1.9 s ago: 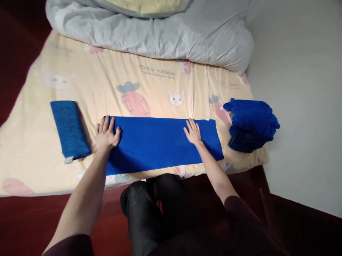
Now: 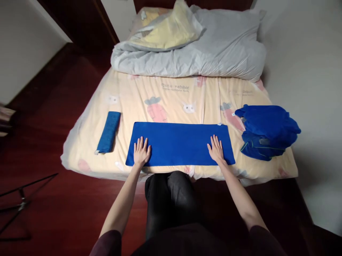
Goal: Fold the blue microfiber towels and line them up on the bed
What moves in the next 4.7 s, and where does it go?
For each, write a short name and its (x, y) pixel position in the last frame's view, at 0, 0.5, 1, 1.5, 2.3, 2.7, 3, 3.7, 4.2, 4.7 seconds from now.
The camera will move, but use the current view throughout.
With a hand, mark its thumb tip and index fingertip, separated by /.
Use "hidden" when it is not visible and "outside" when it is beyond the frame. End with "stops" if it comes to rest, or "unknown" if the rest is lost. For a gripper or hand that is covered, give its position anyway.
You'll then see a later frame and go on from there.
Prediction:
royal blue microfiber towel: (181, 144) (181, 144) (181, 144) (181, 144) (181, 144) (181, 146) (182, 146) (181, 148) (181, 166) (199, 220)
left hand: (151, 146)/(148, 138) (138, 171)/(129, 165) (195, 180)/(193, 176) (186, 173)/(188, 172) (182, 170)/(185, 169) (181, 170)/(185, 166) (182, 172)/(186, 167) (165, 167)/(164, 164) (116, 139)/(122, 130) (110, 167)/(123, 144)
right hand: (210, 145)/(212, 137) (239, 169)/(240, 160) (209, 159)/(205, 157) (189, 139)/(187, 137) (184, 126)/(181, 125) (185, 124)/(182, 123) (184, 121)/(182, 119) (191, 107)/(190, 106) (232, 116)/(234, 106) (269, 159)/(263, 140)

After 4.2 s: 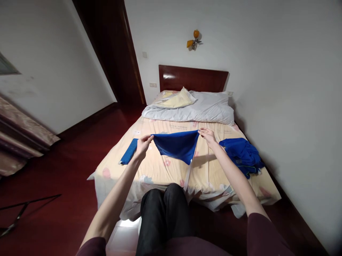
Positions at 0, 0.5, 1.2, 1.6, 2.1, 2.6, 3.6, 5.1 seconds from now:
royal blue microfiber towel: (176, 145) (181, 155) (180, 152) (180, 131) (178, 158) (178, 158) stops
left hand: (155, 135)/(153, 136) (158, 136)/(156, 138) (162, 132)/(160, 135) (162, 126)/(160, 127) (163, 170)/(160, 173) (161, 170)/(159, 174) (167, 151)/(162, 152) (174, 147)/(172, 143)
right hand: (197, 131)/(201, 130) (209, 144)/(211, 141) (203, 139)/(205, 137) (200, 132)/(204, 129) (191, 173)/(194, 174) (193, 174)/(197, 176) (189, 154)/(195, 154) (184, 148)/(186, 144)

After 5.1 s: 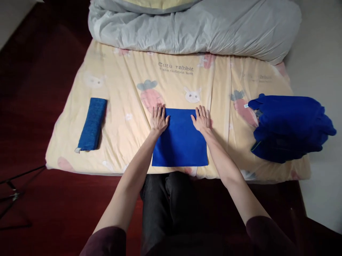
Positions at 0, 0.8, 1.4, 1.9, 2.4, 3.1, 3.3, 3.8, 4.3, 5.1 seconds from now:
left hand: (173, 116)/(167, 106) (167, 151)/(165, 139) (169, 158)/(166, 144) (164, 165)/(157, 151) (159, 167)/(164, 160) (154, 163)/(159, 155) (153, 161)/(158, 154) (154, 158)/(154, 160) (155, 158)/(154, 161) (155, 157)/(154, 158)
right hand: (190, 116)/(194, 107) (197, 150)/(199, 139) (191, 155)/(195, 144) (198, 160)/(202, 149) (201, 168)/(198, 161) (206, 161)/(200, 156) (207, 160)/(201, 156) (206, 158)/(204, 155) stops

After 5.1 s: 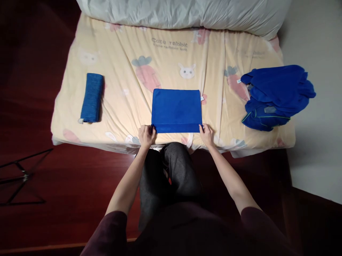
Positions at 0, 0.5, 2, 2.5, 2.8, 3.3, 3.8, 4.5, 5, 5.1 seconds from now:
left hand: (154, 127)/(153, 129) (155, 131)/(160, 127) (153, 130)/(155, 126) (152, 129)/(153, 126) (152, 129)/(153, 125) (153, 129)/(153, 126) (154, 128)/(154, 127) (157, 132)/(158, 126) stops
right hand: (200, 125)/(200, 125) (202, 128)/(197, 127) (200, 129)/(195, 125) (199, 128)/(198, 125) (199, 127)/(199, 125) (200, 127)/(198, 125) (200, 127)/(199, 125) (200, 129)/(194, 127) (198, 134)/(194, 126) (199, 133)/(194, 126)

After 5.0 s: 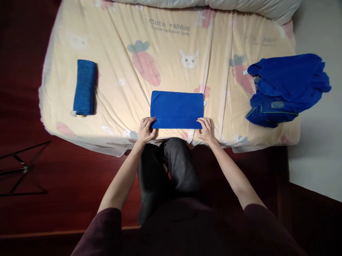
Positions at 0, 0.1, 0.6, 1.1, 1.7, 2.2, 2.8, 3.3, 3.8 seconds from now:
left hand: (156, 128)/(157, 120) (155, 127)/(157, 120) (153, 123)/(154, 118) (151, 121)/(151, 120) (150, 121)/(151, 123) (150, 121)/(150, 122) (151, 121)/(149, 118) (152, 122)/(155, 118) (158, 125)/(156, 116)
right hand: (199, 130)/(195, 121) (200, 128)/(195, 121) (201, 124)/(197, 118) (201, 122)/(199, 119) (201, 122)/(199, 119) (201, 122)/(200, 118) (202, 121)/(202, 119) (203, 123)/(198, 122) (195, 128)/(196, 119)

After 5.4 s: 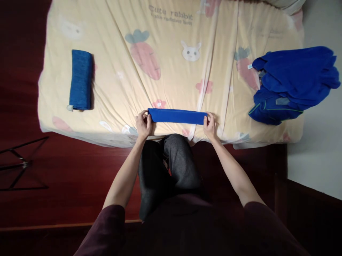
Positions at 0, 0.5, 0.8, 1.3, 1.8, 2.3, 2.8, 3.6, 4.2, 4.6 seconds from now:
royal blue microfiber towel: (177, 117) (177, 118) (177, 117) (177, 118) (177, 118) (178, 116) (190, 117) (72, 109) (40, 64) (55, 70)
left hand: (149, 115)/(148, 111) (148, 113)/(149, 114) (149, 114)/(148, 114) (148, 117)/(147, 118) (168, 122)/(168, 123) (157, 110)/(154, 109) (197, 121)/(187, 106) (120, 141)/(102, 125) (98, 101)/(79, 93) (101, 99)/(84, 90)
right hand: (205, 117)/(205, 112) (205, 117)/(202, 116) (205, 117)/(202, 116) (205, 119)/(201, 115) (205, 119)/(201, 115) (206, 119)/(201, 115) (186, 126)/(196, 101) (23, 129)/(58, 99) (2, 77)/(20, 53) (24, 84)/(37, 59)

